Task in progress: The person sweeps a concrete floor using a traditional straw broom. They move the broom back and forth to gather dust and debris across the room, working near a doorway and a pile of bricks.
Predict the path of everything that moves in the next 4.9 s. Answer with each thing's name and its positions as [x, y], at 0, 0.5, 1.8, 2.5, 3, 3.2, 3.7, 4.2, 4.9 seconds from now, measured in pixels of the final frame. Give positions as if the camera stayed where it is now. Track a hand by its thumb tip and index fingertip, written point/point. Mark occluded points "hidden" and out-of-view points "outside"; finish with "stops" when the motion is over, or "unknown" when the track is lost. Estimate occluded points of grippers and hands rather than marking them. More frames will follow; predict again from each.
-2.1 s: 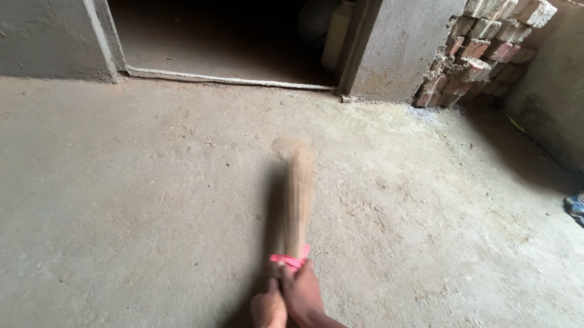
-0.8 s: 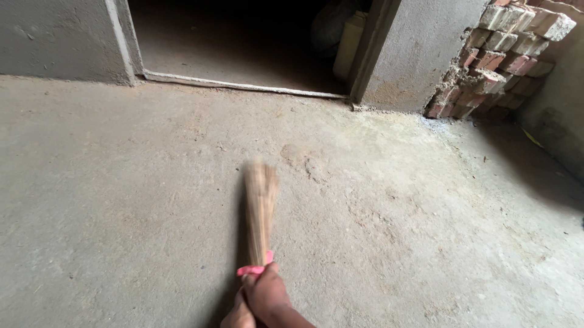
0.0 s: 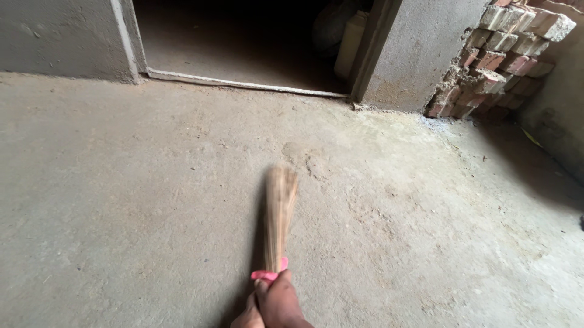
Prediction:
straw broom with pink tie: [275, 248] [285, 237] [264, 257] [285, 248] [250, 238] [294, 236] [252, 233] [298, 222] [247, 212]
left hand: [256, 287]/[256, 295] [271, 280]/[273, 295] [257, 291]/[259, 304] [262, 288]/[267, 294] [241, 291]/[250, 300] [264, 273]/[270, 284] [238, 276]/[254, 288] [274, 247]/[275, 266] [230, 254]/[239, 274]
right hand: [261, 281]/[277, 279] [278, 270]/[289, 271] [250, 298]/[268, 288] [269, 280]/[286, 281] [247, 275]/[260, 271] [277, 262]/[290, 268] [244, 261]/[260, 260] [279, 249]/[285, 243] [236, 254]/[259, 235]

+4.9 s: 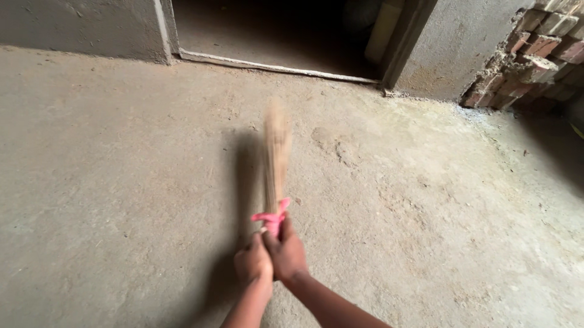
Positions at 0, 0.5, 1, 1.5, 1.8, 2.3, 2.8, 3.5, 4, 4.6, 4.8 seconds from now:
straw broom with pink tie: [275, 191] [297, 212] [294, 195] [284, 226] [260, 217] [303, 223] [279, 208] [304, 202] [287, 202] [263, 223] [257, 214]
left hand: [258, 231]/[265, 251] [271, 243]/[275, 260] [277, 237]/[282, 253] [263, 262]/[273, 277] [259, 268]/[273, 274] [276, 260]/[281, 275] [263, 260]/[271, 268] [282, 237]/[289, 251] [264, 244]/[270, 258] [236, 262]/[247, 275] [237, 257]/[249, 270]
right hand: [265, 230]/[285, 214] [279, 240]/[292, 229] [285, 238]/[306, 218] [270, 259]/[294, 238] [264, 263]/[281, 230] [284, 257]/[311, 239] [274, 257]/[296, 225] [293, 229]/[309, 210] [269, 242]/[297, 219] [241, 256]/[272, 233] [242, 251]/[270, 224]

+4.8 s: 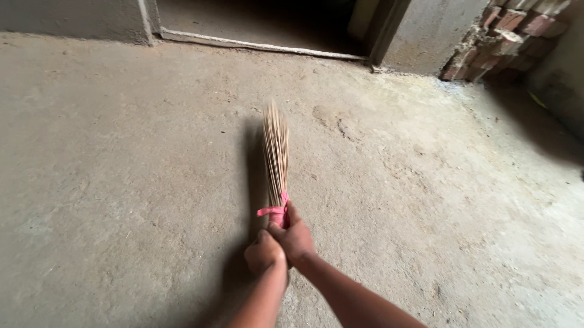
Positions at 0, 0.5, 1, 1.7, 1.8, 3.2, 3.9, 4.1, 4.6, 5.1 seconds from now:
straw broom with pink tie: [277, 189] [321, 193] [279, 202] [307, 204] [307, 201] [261, 214] [289, 221] [266, 221] [313, 221] [268, 224]
left hand: [263, 231]/[273, 242] [303, 228]/[310, 246] [262, 243]/[270, 258] [276, 239]/[280, 253] [278, 238]/[281, 254] [252, 265]/[265, 271] [265, 263]/[275, 275] [259, 269]/[270, 275] [278, 250]/[282, 258] [261, 275]/[271, 278]
right hand: [269, 224]/[290, 197] [310, 224]/[327, 203] [275, 235]/[293, 208] [296, 236]/[320, 215] [296, 234]/[319, 211] [261, 264]/[280, 224] [269, 259]/[275, 252] [258, 267]/[265, 255] [288, 245]/[289, 247] [259, 270]/[270, 261]

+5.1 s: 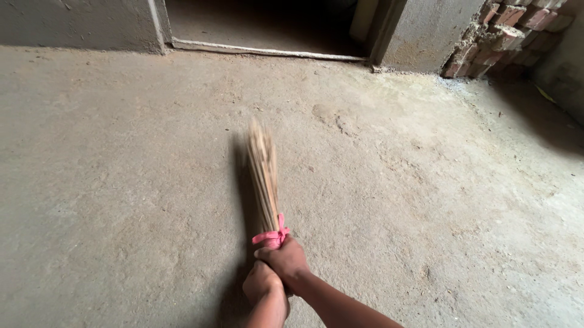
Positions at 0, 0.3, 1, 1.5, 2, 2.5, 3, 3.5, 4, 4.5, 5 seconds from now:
straw broom with pink tie: [268, 212] [315, 212] [288, 209] [312, 211] [292, 199] [287, 214] [318, 194] [282, 209] [315, 207] [283, 208] [309, 206]
left hand: [261, 259]/[271, 264] [279, 242]/[285, 249] [274, 259]/[282, 264] [280, 249]/[290, 259] [273, 243]/[283, 248] [274, 259]/[285, 264] [287, 227]/[292, 234] [272, 254]/[283, 259] [285, 240]/[288, 247] [277, 257]/[285, 258] [282, 246]/[289, 251]
right hand: [259, 253]/[269, 246] [287, 237]/[295, 234] [277, 248]/[293, 245] [287, 243]/[295, 241] [281, 236]/[288, 234] [278, 250]/[281, 246] [296, 220]/[303, 223] [277, 243]/[275, 236] [293, 233]/[298, 234] [278, 246]/[291, 241] [289, 238]/[295, 234]

